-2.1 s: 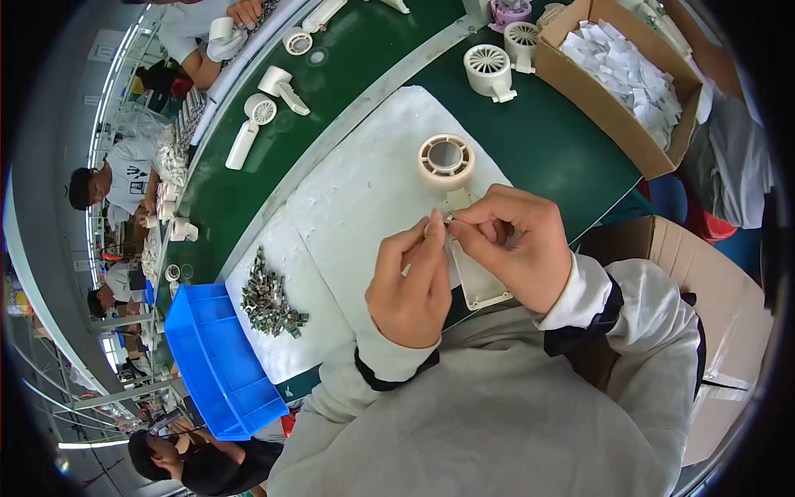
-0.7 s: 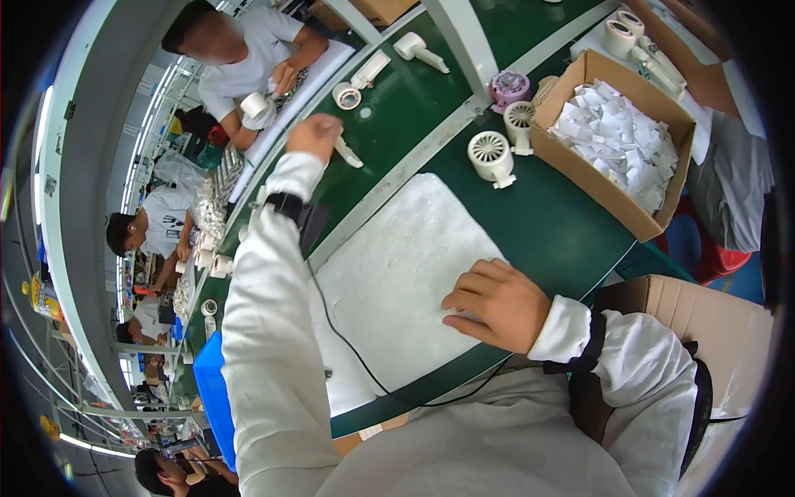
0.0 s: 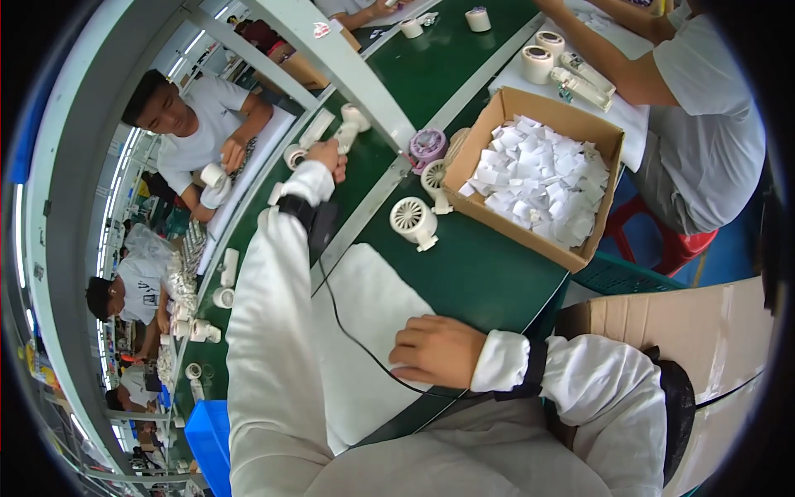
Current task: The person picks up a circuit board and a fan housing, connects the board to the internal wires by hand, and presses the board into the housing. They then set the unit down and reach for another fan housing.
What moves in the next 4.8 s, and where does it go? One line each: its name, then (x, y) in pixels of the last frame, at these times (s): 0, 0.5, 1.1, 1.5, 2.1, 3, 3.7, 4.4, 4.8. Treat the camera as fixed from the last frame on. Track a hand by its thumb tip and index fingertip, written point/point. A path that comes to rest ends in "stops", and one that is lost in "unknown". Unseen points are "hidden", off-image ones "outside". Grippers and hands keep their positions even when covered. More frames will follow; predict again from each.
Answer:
cream handheld fan housing: (349, 127) (351, 373) (362, 387) (355, 387) (365, 385) (374, 374) (396, 363) (409, 356) (410, 354)
small green circuit board: hidden hidden hidden hidden (283, 411) (376, 365) (398, 354) (372, 382) (369, 380)
left hand: (337, 140)/(344, 155) (362, 392)/(372, 397) (384, 406)/(376, 410) (304, 425)/(289, 419) (294, 417)/(277, 402) (377, 372)/(375, 358) (395, 370)/(394, 351) (370, 393)/(372, 374) (366, 391)/(367, 372)
right hand: (398, 373)/(401, 361) (390, 373)/(380, 362) (372, 389)/(363, 381) (374, 379)/(367, 370) (378, 378)/(373, 371) (407, 354)/(404, 347) (415, 359)/(411, 353) (392, 379)/(385, 372) (396, 375)/(385, 370)

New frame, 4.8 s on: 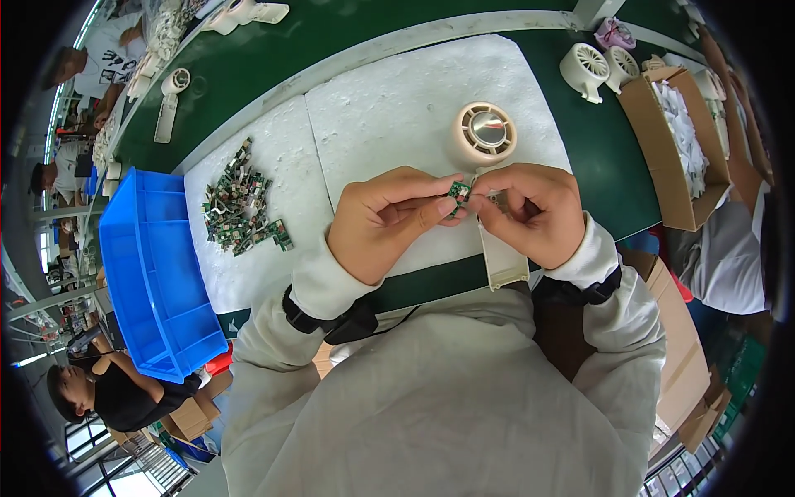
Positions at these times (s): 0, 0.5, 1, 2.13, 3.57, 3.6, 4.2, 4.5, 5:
cream handheld fan housing: (493, 189) (491, 191) (489, 191) (531, 176) (550, 184) (549, 185) (571, 191) (571, 194) (433, 25)
small green circuit board: (458, 195) (456, 199) (457, 201) (494, 178) (521, 194) (521, 193) (541, 200) (540, 190) (401, 18)
left hand: (443, 210)/(461, 183) (440, 208)/(459, 184) (442, 212)/(459, 190) (436, 190)/(449, 162) (437, 200)/(455, 176) (438, 200)/(456, 176) (438, 207)/(463, 185) (433, 205)/(454, 171) (379, 39)/(394, 32)
right hand: (483, 207)/(478, 192) (476, 209)/(474, 195) (473, 209)/(472, 193) (480, 194)/(477, 176) (485, 201)/(484, 189) (485, 202)/(484, 189) (483, 210)/(483, 200) (476, 204)/(480, 194) (510, 152)/(516, 144)

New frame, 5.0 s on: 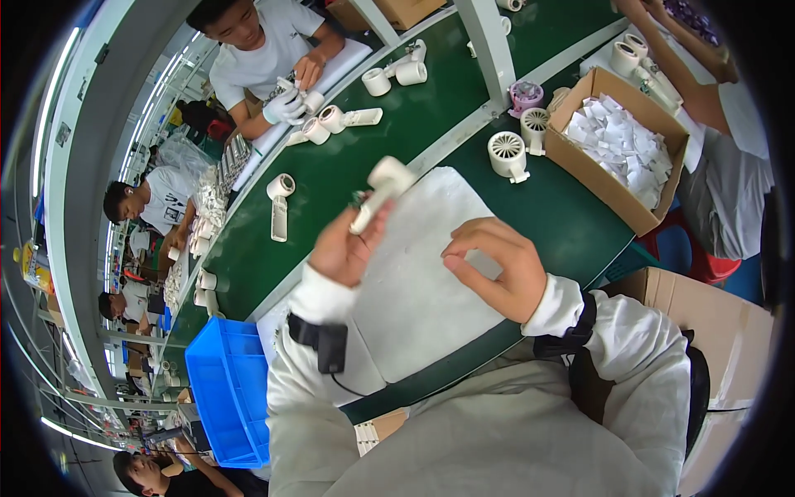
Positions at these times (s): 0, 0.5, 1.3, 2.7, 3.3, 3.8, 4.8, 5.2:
cream handheld fan housing: (381, 193) hidden hidden (448, 72) stops
cream handheld fan housing: hidden (499, 26) (494, 30) (426, 272) (459, 299) (462, 288) (467, 276) (466, 276)
small green circuit board: (359, 198) hidden hidden (330, 161) stops
left hand: (359, 209)/(369, 197) (373, 111)/(360, 96) (477, 51)/(463, 48) (442, 290)/(426, 294) (448, 318)/(443, 312) (317, 326)/(310, 318) (412, 304)/(415, 280) (426, 298)/(430, 268)
right hand: (453, 266)/(454, 259) (440, 307)/(439, 292) (456, 275)/(457, 268) (466, 270)/(440, 251) (469, 299)/(464, 289) (470, 293)/(469, 284) (477, 284)/(473, 273) (475, 284)/(470, 274)

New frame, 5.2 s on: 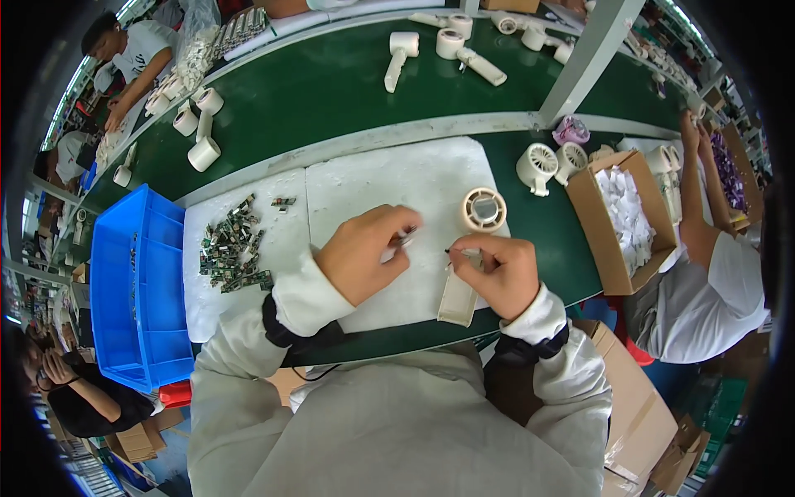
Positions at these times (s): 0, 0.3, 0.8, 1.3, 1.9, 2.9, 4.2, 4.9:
cream handheld fan housing: (471, 252) (474, 249) (477, 245) (476, 247) (488, 245) (522, 251) (506, 238) (548, 209)
small green circuit board: (404, 236) (433, 240) (444, 236) (443, 243) (446, 253) (455, 241) (473, 244) (461, 186)
left hand: (400, 254)/(418, 225) (421, 254)/(437, 229) (424, 257)/(437, 247) (429, 260)/(439, 242) (415, 268)/(431, 251) (399, 245)/(407, 229) (424, 264)/(445, 239) (427, 206)/(434, 172)
right hand: (456, 262)/(456, 250) (458, 260)/(457, 250) (461, 260)/(460, 251) (460, 263)/(459, 254) (447, 266)/(444, 255) (438, 275)/(432, 262) (458, 266)/(462, 255) (460, 236)/(476, 203)

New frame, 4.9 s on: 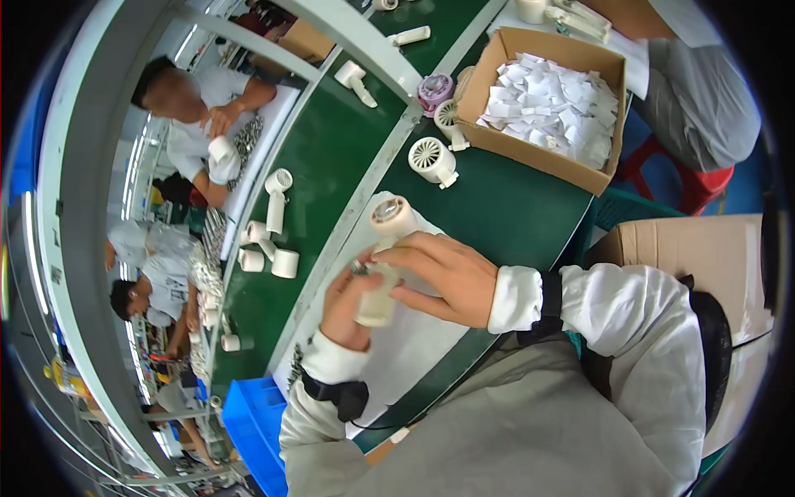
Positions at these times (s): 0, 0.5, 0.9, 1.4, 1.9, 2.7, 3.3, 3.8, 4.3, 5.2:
cream handheld fan housing: (385, 255) (319, 140) (319, 140) (319, 140) (319, 140) (319, 140) (319, 140) (319, 140) (319, 140) hidden
cream handheld fan housing: (355, 82) (355, 82) (358, 121) (366, 210) (414, 288) (445, 292) (448, 292) (449, 292) (445, 298) (435, 294)
small green circuit board: (360, 267) (341, 223) (328, 192) (315, 159) (315, 159) (315, 159) (315, 159) (315, 159) (315, 159) hidden
small green circuit board: hidden hidden hidden hidden hidden hidden hidden hidden (345, 339) (414, 309)
left hand: (380, 279)/(375, 244) (318, 123)/(297, 120) (359, 90)/(356, 101) (345, 253)/(359, 256) (418, 317)/(404, 312) (430, 317)/(422, 308) (332, 361)/(321, 358) (309, 365)/(300, 363) (355, 342)/(346, 328) (416, 319)/(410, 296)
right hand: (400, 292)/(388, 262) (406, 318)/(397, 291) (407, 319)/(397, 295) (421, 303)/(408, 281) (427, 298)/(403, 291) (447, 303)/(437, 292) (446, 304)/(438, 296) (444, 300)/(437, 295) (442, 302)/(436, 296) (431, 306)/(423, 297)

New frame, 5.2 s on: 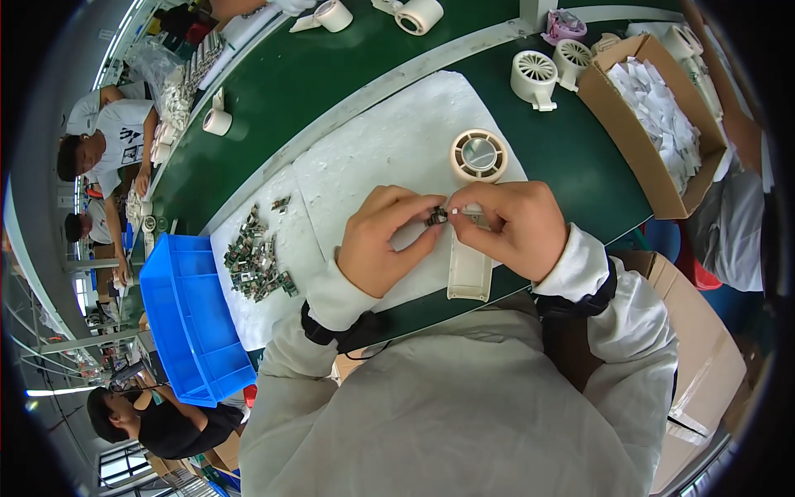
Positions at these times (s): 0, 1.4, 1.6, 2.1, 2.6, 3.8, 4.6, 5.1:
right hand: (462, 222)/(458, 207) (465, 221)/(463, 208) (466, 224)/(462, 210) (467, 225)/(463, 213) (462, 228)/(456, 215) (471, 218)/(468, 208) (469, 226)/(470, 217) (468, 231)/(474, 224)

